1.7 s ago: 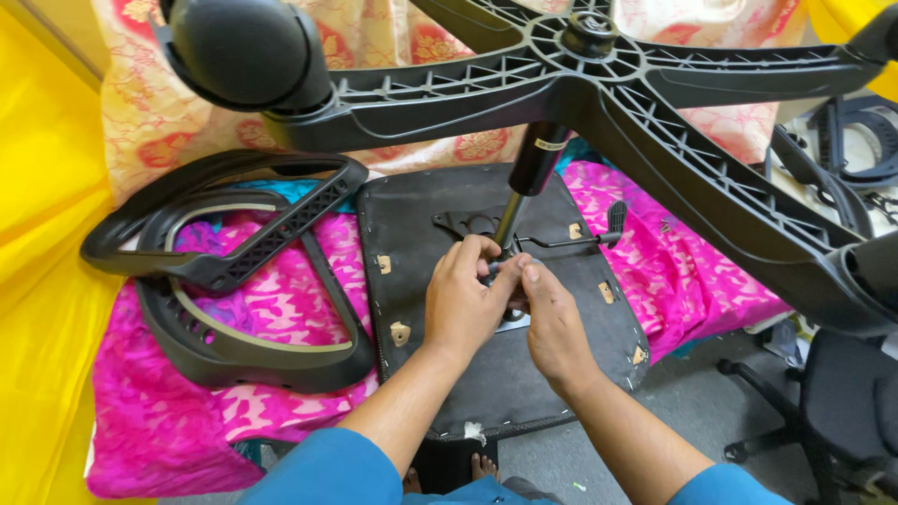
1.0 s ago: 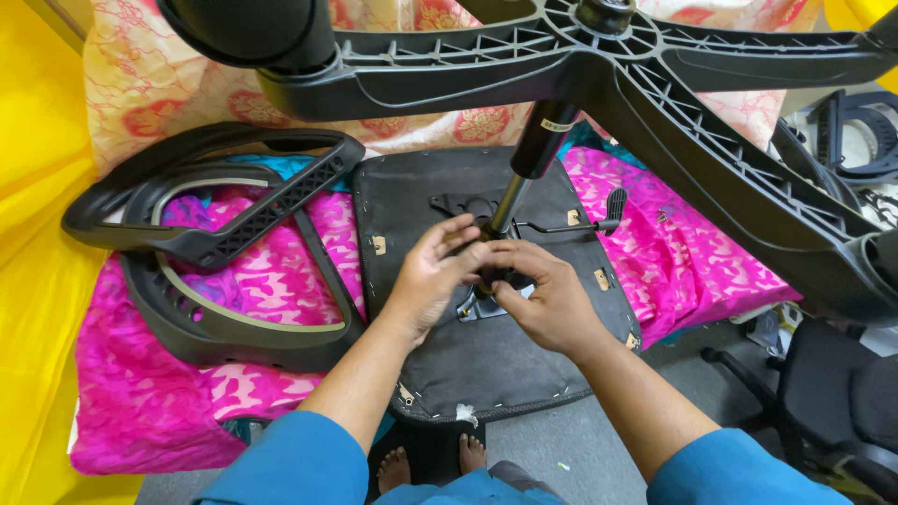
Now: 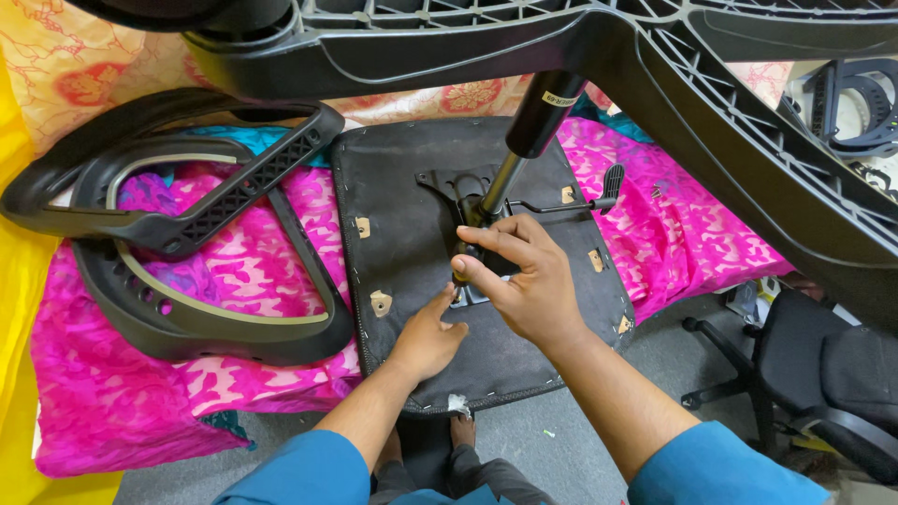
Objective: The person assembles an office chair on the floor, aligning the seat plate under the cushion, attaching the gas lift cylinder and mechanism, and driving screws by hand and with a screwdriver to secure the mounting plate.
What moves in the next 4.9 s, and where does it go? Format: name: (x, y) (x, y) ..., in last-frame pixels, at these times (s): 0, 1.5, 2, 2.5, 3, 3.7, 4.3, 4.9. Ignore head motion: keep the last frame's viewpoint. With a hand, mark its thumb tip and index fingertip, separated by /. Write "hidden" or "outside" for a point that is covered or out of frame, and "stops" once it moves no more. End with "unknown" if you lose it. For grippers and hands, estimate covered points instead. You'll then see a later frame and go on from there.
black and yellow screwdriver: (463, 262) (496, 258) (492, 261) (509, 242) (510, 245) (506, 255) (486, 265) (497, 277)
left hand: (463, 325)/(447, 281) (483, 213)/(468, 194) (515, 175)/(471, 149) (512, 231)/(510, 222) (506, 253)/(498, 235) (517, 218)/(485, 199) (498, 260)/(482, 226) (491, 221)/(468, 184)
right hand: (458, 264)/(465, 229) (524, 216)/(491, 188) (509, 274)/(502, 232) (513, 251)/(506, 210) (535, 187)/(512, 161) (553, 261)/(501, 237) (533, 202)/(489, 182) (529, 264)/(486, 224)

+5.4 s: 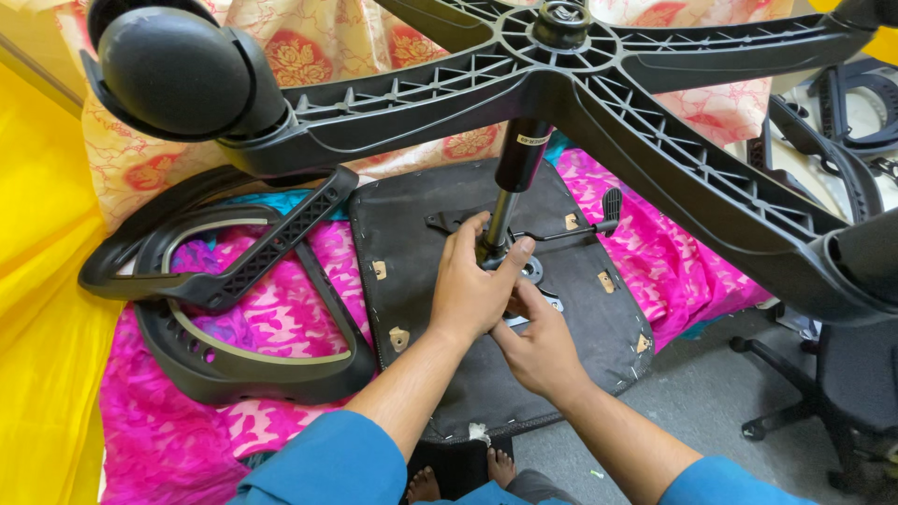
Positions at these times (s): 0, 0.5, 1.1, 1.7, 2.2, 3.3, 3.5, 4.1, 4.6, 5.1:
black and yellow screwdriver: (492, 267) (487, 284) (487, 279) (484, 278) (477, 291) (467, 277) (462, 281) (455, 290) (475, 276) (472, 276)
left hand: (529, 248)/(482, 215) (504, 289)/(477, 264) (482, 274)/(473, 251) (499, 277)/(480, 274) (444, 338)/(435, 313) (455, 326)/(455, 316) (456, 322)/(456, 312) (461, 323)/(457, 313) (460, 282)/(458, 266) (475, 269)/(480, 249)
right hand: (486, 317)/(490, 283) (477, 307)/(495, 260) (488, 292)/(487, 263) (482, 294)/(488, 261) (489, 292)/(474, 260) (475, 275)/(463, 242) (457, 290)/(450, 261) (441, 301)/(433, 269) (458, 281)/(473, 254) (528, 246)/(512, 231)

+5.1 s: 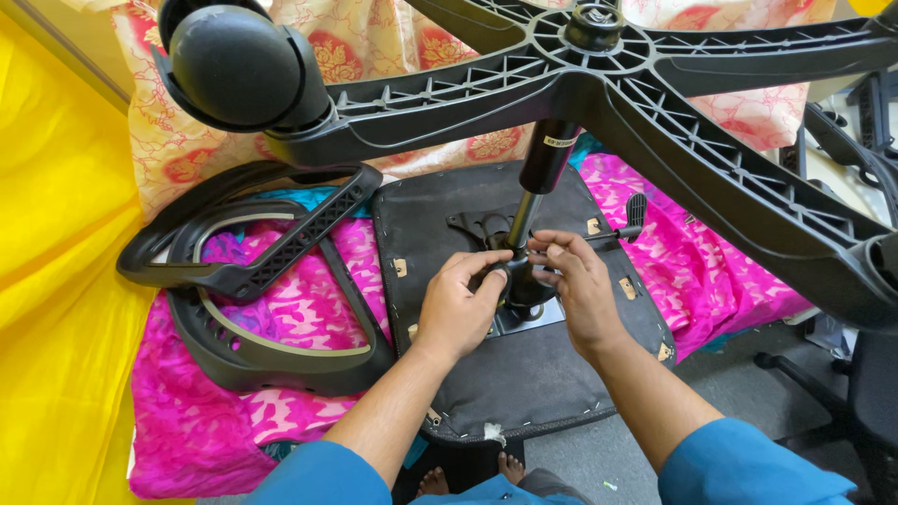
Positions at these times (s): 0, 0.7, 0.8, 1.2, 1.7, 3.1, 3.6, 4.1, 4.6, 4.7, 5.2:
black and yellow screwdriver: (497, 278) (514, 283) (513, 285) (518, 263) (519, 275) (516, 275) (512, 275) (511, 286) (509, 295) (514, 294) (522, 281)
left hand: (500, 271)/(506, 251) (507, 234)/(470, 209) (525, 218)/(466, 187) (552, 246)/(517, 224) (532, 288)/(523, 249) (534, 256)/(501, 269) (520, 282)/(512, 262) (495, 250)/(481, 222) (552, 229)/(496, 183) (549, 232)/(513, 207) (535, 283)/(521, 262)
right hand: (554, 251)/(537, 235) (536, 275)/(496, 253) (528, 291)/(504, 258) (513, 307)/(519, 270) (553, 225)/(521, 207) (502, 299)/(508, 278) (546, 217)/(511, 205) (528, 242)/(502, 221) (502, 322)/(515, 269) (505, 318)/(513, 273) (521, 298)/(526, 271)

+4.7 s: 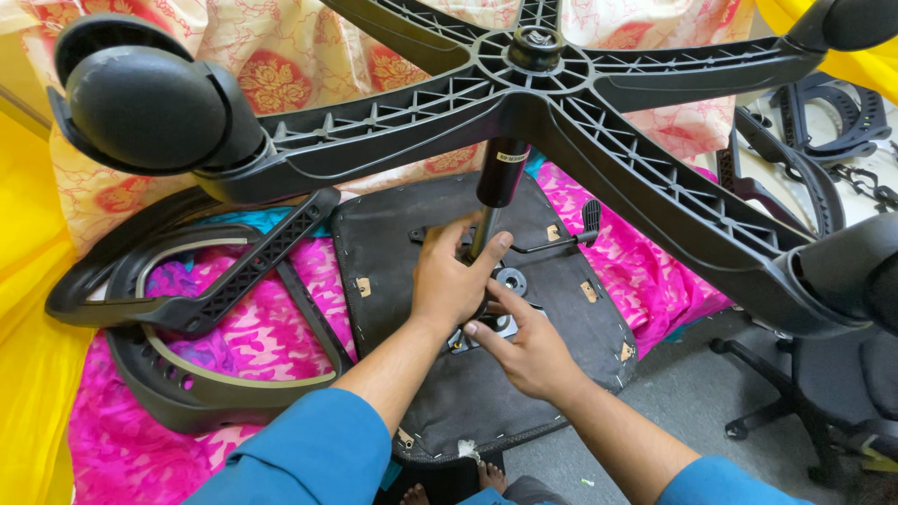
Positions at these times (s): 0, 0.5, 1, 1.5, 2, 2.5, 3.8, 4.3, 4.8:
black and yellow screwdriver: (480, 306) (487, 292) (491, 301) (468, 316) (476, 305) (454, 315) stops
left hand: (509, 243)/(474, 220) (499, 295)/(485, 274) (483, 292)/(475, 263) (463, 225)/(436, 207) (415, 280)/(427, 279) (438, 355)/(438, 330) (453, 371)/(451, 330) (454, 371)/(449, 332) (446, 327)/(449, 317)
right hand: (473, 330)/(478, 285) (487, 309)/(492, 281) (502, 253)/(476, 229) (470, 333)/(470, 286) (472, 323)/(471, 269) (454, 317)/(446, 281) (436, 306)/(426, 279) (441, 315)/(432, 280) (448, 321)/(435, 283)

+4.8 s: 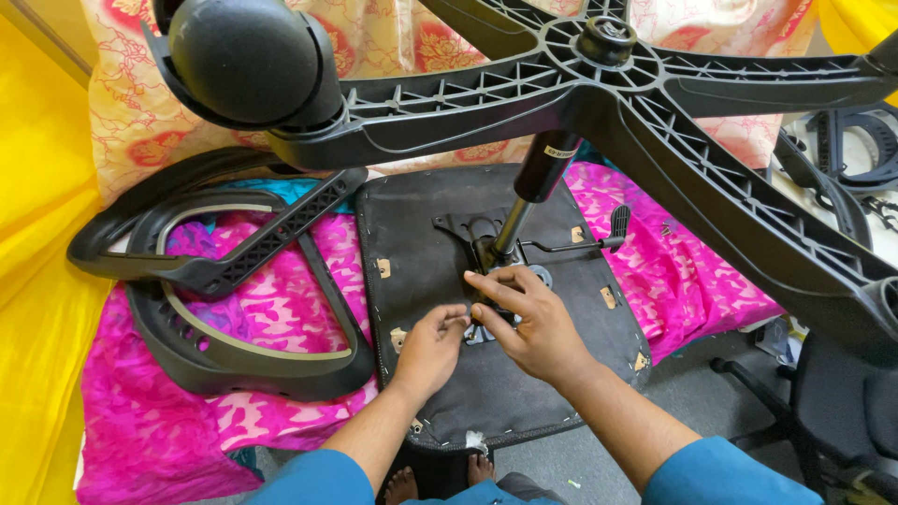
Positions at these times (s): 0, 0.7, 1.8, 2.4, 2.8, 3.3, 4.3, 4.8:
black and yellow screwdriver: (480, 302) (501, 288) (490, 291) (491, 289) (495, 288) (508, 287) (519, 287) (506, 293)
left hand: (465, 319)/(467, 310) (507, 288)/(505, 273) (490, 218)/(489, 217) (461, 299)/(482, 292) (495, 284)/(483, 284) (521, 297)/(509, 291) (513, 270)/(496, 250) (500, 241)/(478, 224)
right hand: (477, 311)/(468, 272) (538, 251)/(507, 229) (502, 289)/(490, 262) (483, 293)/(488, 274) (485, 295)/(490, 280) (535, 215)/(496, 205) (523, 245)/(487, 230) (522, 283)/(484, 264)

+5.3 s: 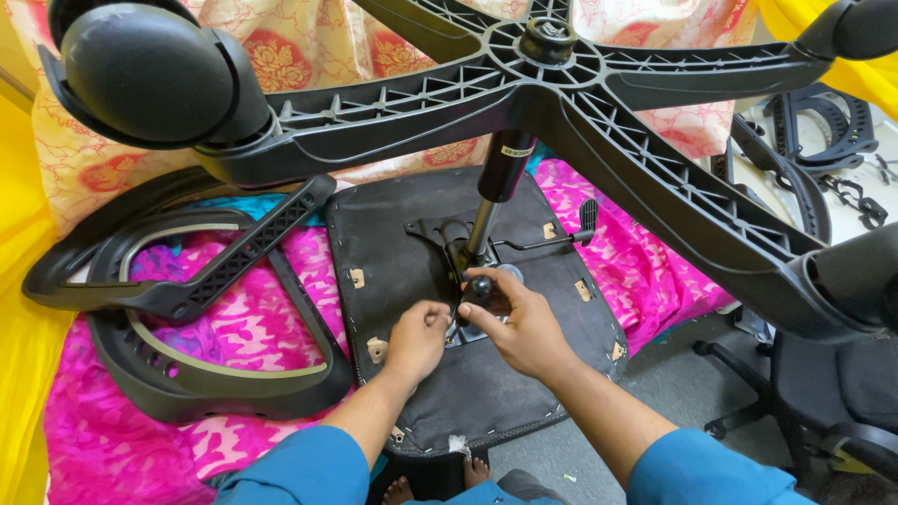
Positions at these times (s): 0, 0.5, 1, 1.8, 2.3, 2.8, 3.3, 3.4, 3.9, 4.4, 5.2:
black and yellow screwdriver: (476, 295) (493, 277) (490, 277) (494, 290) (525, 306) (536, 338) (613, 341) (630, 340) (688, 317) (679, 298) (629, 249)
left hand: (447, 313)/(448, 310) (452, 339)/(446, 333) (449, 332)/(444, 327) (453, 331)/(440, 314) (442, 332)/(437, 318) (460, 342)/(436, 317) (526, 372)/(484, 328) (537, 380)/(496, 334) (557, 377)/(517, 338) (584, 384)/(544, 293) (611, 305)/(570, 303)
right hand: (465, 312)/(470, 277) (480, 290)/(490, 261) (479, 290)/(488, 263) (478, 305)/(486, 276) (527, 307)/(536, 295) (564, 332)/(561, 339) (648, 349)/(635, 351) (664, 349)/(652, 353) (711, 339)/(690, 325) (662, 294)/(664, 312) (622, 242)/(618, 258)

